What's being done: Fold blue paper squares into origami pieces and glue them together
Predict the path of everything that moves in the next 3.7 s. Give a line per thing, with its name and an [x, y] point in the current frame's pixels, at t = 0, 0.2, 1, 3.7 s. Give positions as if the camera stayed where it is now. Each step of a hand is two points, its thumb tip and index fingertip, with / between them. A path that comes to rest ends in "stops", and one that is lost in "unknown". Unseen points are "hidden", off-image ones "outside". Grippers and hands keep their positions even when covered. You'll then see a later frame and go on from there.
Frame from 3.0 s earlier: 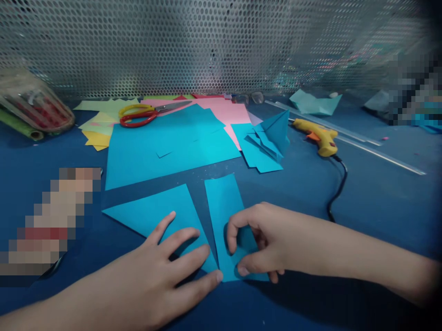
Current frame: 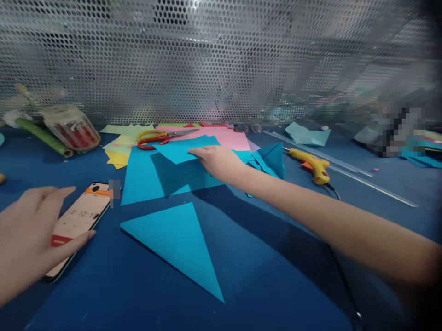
blue paper square being folded: [178, 237] [178, 237] [205, 254] [216, 260]
notched blue paper offcut: [185, 151] [186, 154] [192, 185] [192, 190]
right hand: [200, 159]/[190, 155] [208, 158]/[192, 150] [211, 189]/[200, 169] unknown

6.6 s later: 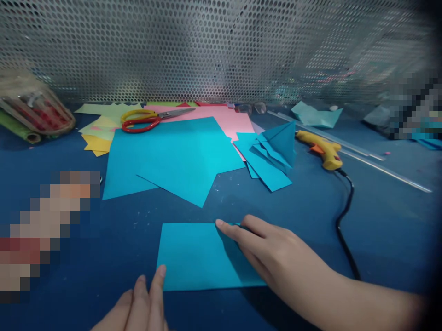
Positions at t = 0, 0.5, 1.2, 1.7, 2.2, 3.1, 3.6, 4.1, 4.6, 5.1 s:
blue paper square being folded: [211, 257] [211, 256] [204, 251] [210, 256] [214, 256] [218, 216] [216, 226] [214, 228] stops
right hand: [251, 234]/[216, 222] [237, 228]/[222, 227] [223, 271]/[213, 275] [235, 285]/[233, 291] [272, 231]/[240, 215] [256, 199]/[240, 204] [220, 271]/[209, 264] [220, 255]/[221, 266] [218, 237]/[226, 256] [220, 236]/[229, 253]

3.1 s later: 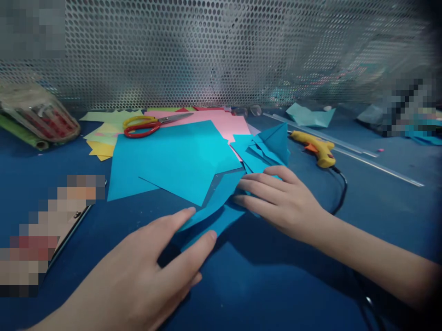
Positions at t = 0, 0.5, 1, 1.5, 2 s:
blue paper square being folded: [215, 211] [213, 221] [212, 223] stops
left hand: [184, 264]/[214, 235] [187, 255]/[197, 218] [185, 246]/[203, 230] [165, 257]/[188, 250] [168, 272]/[183, 266]
right hand: [249, 195]/[236, 201] [217, 262]/[208, 257] [218, 247]/[219, 258] [216, 233]/[224, 250] [218, 232]/[227, 247]

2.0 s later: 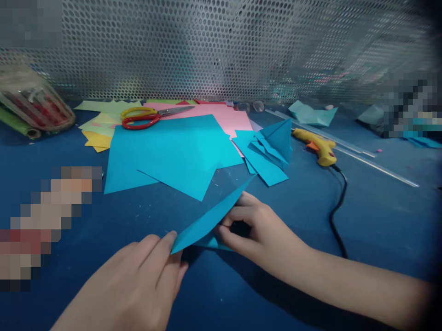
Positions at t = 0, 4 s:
right hand: [219, 227]/[227, 243] [222, 225]/[242, 242]

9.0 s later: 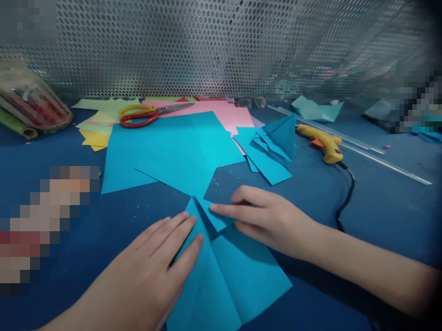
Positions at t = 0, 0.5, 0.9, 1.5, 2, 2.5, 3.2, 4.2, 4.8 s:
left hand: [172, 264]/[204, 242] [183, 256]/[206, 236] [185, 264]/[211, 242] [194, 271]/[214, 249] [190, 270]/[204, 236] [190, 277]/[208, 233] [188, 284]/[205, 236] [181, 277]/[210, 233] [196, 284]/[209, 229]
right hand: [230, 212]/[211, 210] [226, 236]/[207, 227] [225, 247]/[205, 226] [224, 258]/[212, 231] [221, 255]/[202, 222] [220, 254]/[202, 225] [223, 256]/[212, 231] [238, 238]/[230, 233] [227, 243]/[213, 208]

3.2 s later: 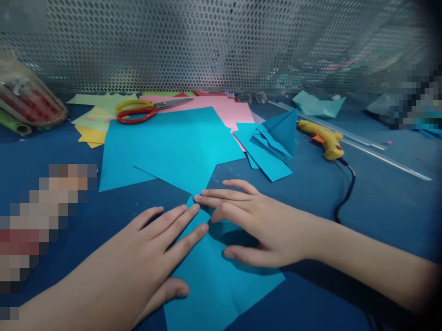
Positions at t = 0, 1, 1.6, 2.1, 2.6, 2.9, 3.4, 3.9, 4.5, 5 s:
blue paper square being folded: [215, 271] [217, 267] [221, 263] [219, 270] [217, 266] [217, 267] [217, 268] [217, 269] stops
left hand: [188, 280]/[204, 233] [180, 274]/[209, 230] [196, 281]/[208, 226] [191, 284]/[197, 232] [197, 281]/[200, 231] [200, 281]/[202, 232] [199, 279]/[199, 234] [198, 276]/[204, 225] [199, 275]/[205, 223] [188, 269]/[206, 221]
right hand: [223, 254]/[211, 228] [238, 236]/[230, 230] [227, 240]/[213, 206] [230, 221]/[208, 201] [234, 215]/[207, 209] [233, 237]/[207, 231] [235, 243]/[210, 237] [238, 236]/[212, 233] [238, 232]/[215, 230] [246, 233]/[216, 230]

